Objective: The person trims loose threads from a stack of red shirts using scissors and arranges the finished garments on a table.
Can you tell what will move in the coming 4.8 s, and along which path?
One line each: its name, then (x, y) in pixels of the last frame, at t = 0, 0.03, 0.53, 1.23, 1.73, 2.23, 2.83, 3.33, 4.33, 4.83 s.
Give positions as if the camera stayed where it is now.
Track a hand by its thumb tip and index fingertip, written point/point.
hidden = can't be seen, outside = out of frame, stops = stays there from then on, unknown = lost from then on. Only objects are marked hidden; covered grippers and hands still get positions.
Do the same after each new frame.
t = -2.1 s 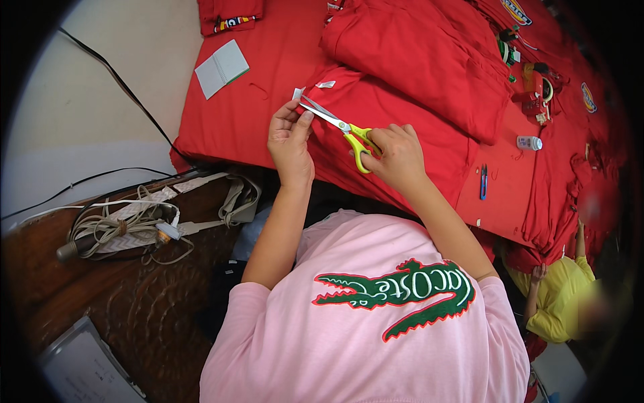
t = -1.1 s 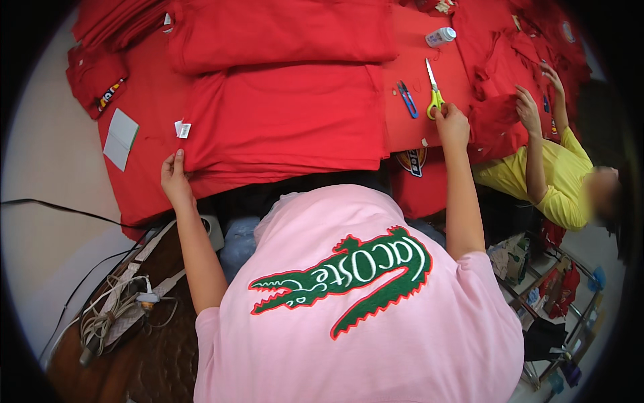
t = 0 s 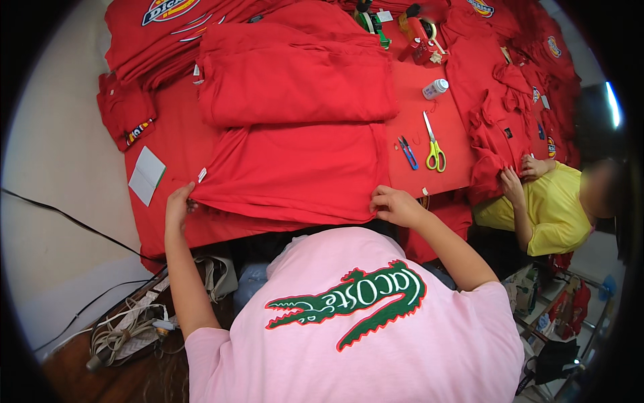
yellow-handled scissors: (433, 143) (433, 143) (433, 143) (432, 140) (437, 143) (404, 138) (381, 159) (377, 161) (366, 180) (348, 176)
folded red shirt: (297, 173) (298, 172) (293, 83) stops
left hand: (192, 182)/(194, 190) (192, 182)/(194, 191) (221, 115)/(220, 102) (319, 211)/(316, 207) (323, 209)/(320, 202) (331, 211)/(329, 206) (333, 212)/(332, 211) (332, 209)/(330, 205) (333, 171)/(320, 142) (326, 174)/(306, 137)
right hand: (379, 217)/(376, 211) (378, 217)/(376, 211) (424, 79)/(422, 73) (433, 160)/(442, 160) (431, 165)/(425, 163) (398, 165)/(389, 157) (374, 182)/(366, 177) (373, 185)/(365, 181) (376, 204)/(387, 187) (359, 199)/(371, 188)

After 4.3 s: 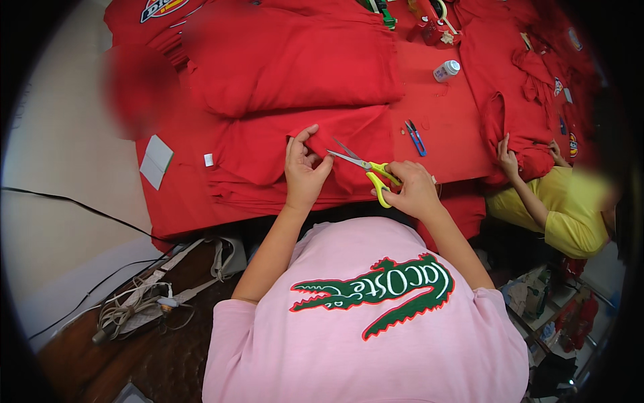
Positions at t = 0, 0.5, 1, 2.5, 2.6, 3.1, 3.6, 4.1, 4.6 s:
yellow-handled scissors: (367, 166) (348, 162) (347, 162) (329, 160) (328, 161) (322, 160) (316, 162) (312, 156) (332, 154)
left hand: (332, 156)/(318, 127) (325, 159)/(303, 122) (317, 154)/(295, 120) (306, 157)/(276, 127) (305, 158)/(275, 128) (298, 157)/(266, 130) (288, 157)/(256, 136) (287, 162)/(254, 141) (279, 172)/(268, 160)
right hand: (377, 192)/(390, 175) (358, 186)/(373, 175) (356, 186)/(367, 176) (339, 183)/(351, 170) (339, 183)/(350, 171) (335, 183)/(346, 171) (330, 184)/(340, 172) (325, 177)/(334, 165) (343, 167)/(348, 157)

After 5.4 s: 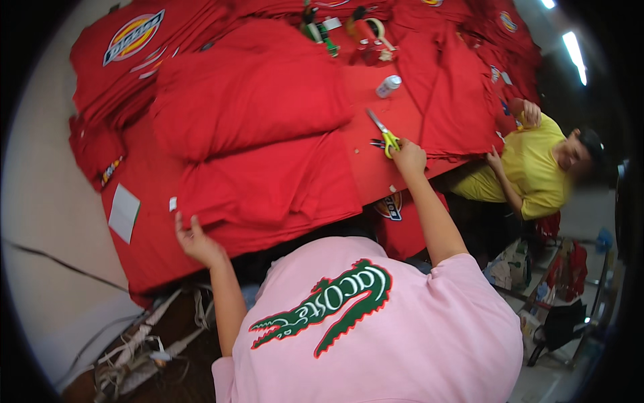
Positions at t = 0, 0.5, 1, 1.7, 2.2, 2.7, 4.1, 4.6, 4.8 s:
folded red shirt: (270, 183) (277, 178) (269, 181) (260, 191) (264, 195) (259, 186) (257, 188) (256, 183) (260, 182)
small piece of masking tape: hidden hidden (383, 49) (388, 55) (398, 62) (208, 179) (179, 217) (172, 201) (181, 222)
left hand: (193, 217)/(179, 211) (205, 196)/(180, 183) (199, 197)/(178, 188) (188, 223)/(179, 224) (185, 220)/(193, 215) (165, 217)/(176, 201) (170, 224)/(179, 208) (157, 211)/(165, 197) (166, 225)/(173, 213)
right hand: (391, 149)/(400, 145) (403, 89)/(406, 88) (388, 52)/(388, 52) (393, 55)/(401, 49) (402, 60)/(410, 57) (208, 170)/(210, 154) (299, 200)/(301, 177) (303, 193)/(300, 178) (353, 179)/(356, 171)

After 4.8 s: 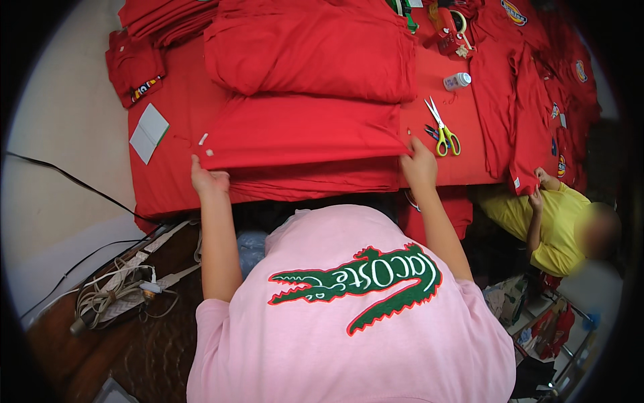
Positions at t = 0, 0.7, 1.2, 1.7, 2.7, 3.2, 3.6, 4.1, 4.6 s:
folded red shirt: (304, 131) (303, 65) stops
folded red shirt: hidden (302, 145) (300, 142) (314, 138) (315, 138) (312, 138) (300, 142) (307, 139) (301, 142)
left hand: (192, 151)/(202, 141) (178, 81)/(148, 69) (265, 172)/(282, 167) (232, 142)/(214, 128) (167, 177)/(175, 175) (233, 162)/(227, 152) (179, 153)/(172, 142) (189, 178)/(193, 172) (205, 176)/(205, 169)
right hand: (398, 158)/(404, 150) (454, 87)/(459, 82) (395, 173)/(392, 166) (433, 166)/(434, 158) (430, 175)/(433, 167) (427, 171)/(432, 166) (407, 190)/(413, 188) (417, 179)/(422, 183) (389, 192)/(393, 182)

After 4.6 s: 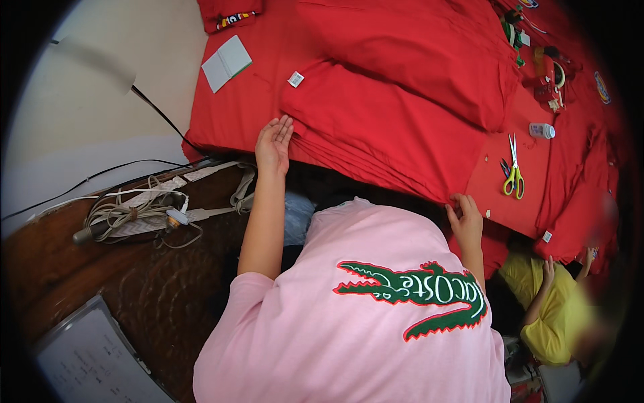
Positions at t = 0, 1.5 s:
left hand: (274, 125)/(275, 118) (332, 114)/(281, 73)
right hand: (448, 206)/(455, 198) (513, 187)/(518, 187)

